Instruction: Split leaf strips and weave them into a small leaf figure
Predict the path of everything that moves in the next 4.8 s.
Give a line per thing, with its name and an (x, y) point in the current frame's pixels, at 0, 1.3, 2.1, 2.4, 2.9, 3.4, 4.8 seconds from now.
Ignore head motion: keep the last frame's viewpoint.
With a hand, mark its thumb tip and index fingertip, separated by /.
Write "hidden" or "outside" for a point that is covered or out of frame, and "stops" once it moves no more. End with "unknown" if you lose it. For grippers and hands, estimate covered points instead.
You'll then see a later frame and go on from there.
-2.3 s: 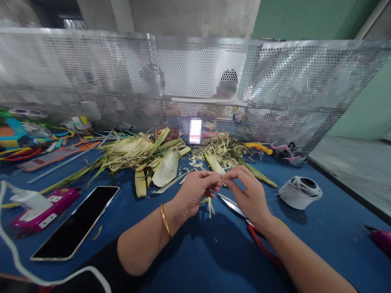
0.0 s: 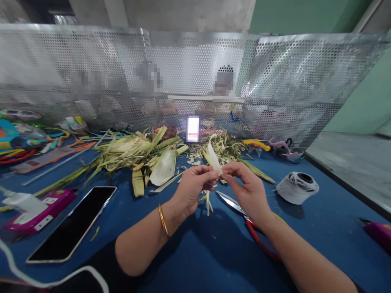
right hand: (224, 175)/(222, 172) (223, 174)/(224, 177) (223, 174)/(226, 172) (222, 176)/(220, 176) (224, 175)/(221, 180) (222, 174)/(226, 171) (221, 175)/(222, 178)

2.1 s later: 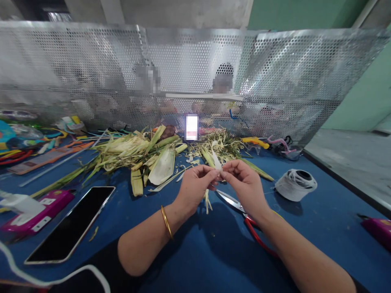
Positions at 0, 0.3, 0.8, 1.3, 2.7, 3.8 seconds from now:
right hand: (222, 172)/(224, 170) (221, 174)/(218, 174) (223, 173)/(220, 179) (221, 173)/(225, 169) (220, 173)/(220, 176) (221, 172)/(219, 174)

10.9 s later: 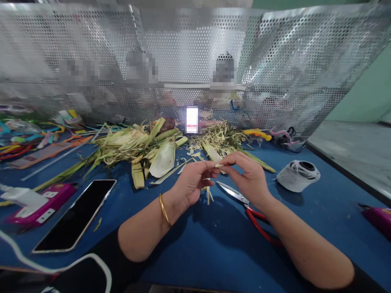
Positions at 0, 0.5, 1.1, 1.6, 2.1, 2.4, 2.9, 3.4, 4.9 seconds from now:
pale husk strip: (218, 165) (219, 163) (226, 162) (225, 164) (223, 165) (219, 165) (220, 165) (224, 162) (209, 158)
left hand: (216, 165)/(216, 167) (218, 164)/(218, 166) (221, 163)/(220, 168) (222, 164)/(221, 168) (219, 163)/(219, 168) (219, 167)/(218, 168) (217, 164)/(218, 167) (220, 164)/(220, 165) (208, 156)/(209, 160)
right hand: (222, 165)/(220, 168) (223, 165)/(222, 169) (222, 164)/(224, 164) (220, 165)/(224, 168) (219, 168)/(221, 168) (222, 166)/(221, 170) (220, 169)/(217, 171) (223, 163)/(223, 168) (271, 217)/(255, 202)

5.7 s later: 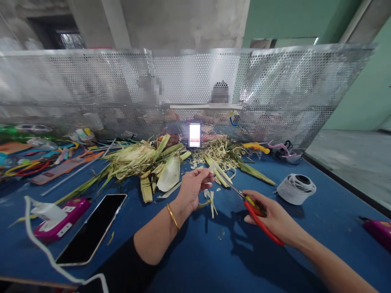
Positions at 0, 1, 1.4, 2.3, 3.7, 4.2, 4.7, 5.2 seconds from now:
pale husk strip: (213, 170) (211, 171) (211, 171) (215, 174) (231, 202) (224, 192) stops
red and yellow scissors: (246, 200) (240, 194) (248, 207) (241, 203) (241, 203) (241, 203) (257, 217) (281, 232)
white thread spool: (296, 189) (296, 189) (296, 189) (296, 189) (296, 189) (281, 191) (285, 193) (285, 193)
left hand: (211, 169)/(211, 173) (210, 170)/(209, 174) (212, 169)/(212, 174) (214, 174)/(214, 174) (231, 199)/(232, 203) (225, 191)/(225, 194) (226, 192)/(226, 195) (228, 193)/(227, 198)
right hand: (243, 216)/(239, 194) (237, 203)/(235, 192) (255, 214)/(248, 202) (275, 197)/(270, 201) (236, 226)/(232, 223) (278, 189)/(281, 175) (278, 238)/(257, 209) (286, 231)/(274, 236)

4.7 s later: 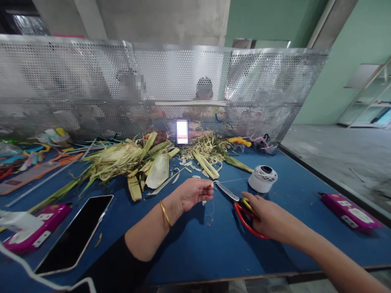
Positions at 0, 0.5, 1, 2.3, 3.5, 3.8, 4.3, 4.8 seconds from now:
pale husk strip: (212, 185) (213, 184) (215, 189) (213, 173) (214, 175) (213, 174) (211, 178) (208, 183)
small woven leaf figure: (204, 203) (204, 203) (204, 203) (204, 203) (202, 185) (200, 176) (208, 180) (207, 187)
red and yellow scissors: (239, 202) (257, 209) (248, 199) (260, 205) stops
left hand: (213, 183)/(212, 185) (214, 183)/(213, 187) (217, 187)/(216, 190) (213, 174)/(213, 176) (200, 188)/(202, 189) (201, 181)/(199, 179) (199, 181)/(204, 180) (211, 185)/(212, 185)
right hand: (258, 217)/(240, 196) (262, 209)/(253, 216) (248, 204)/(251, 206) (211, 176)/(211, 180) (214, 175)/(217, 178) (214, 173)/(217, 178) (211, 177)/(214, 183) (208, 181)/(212, 187)

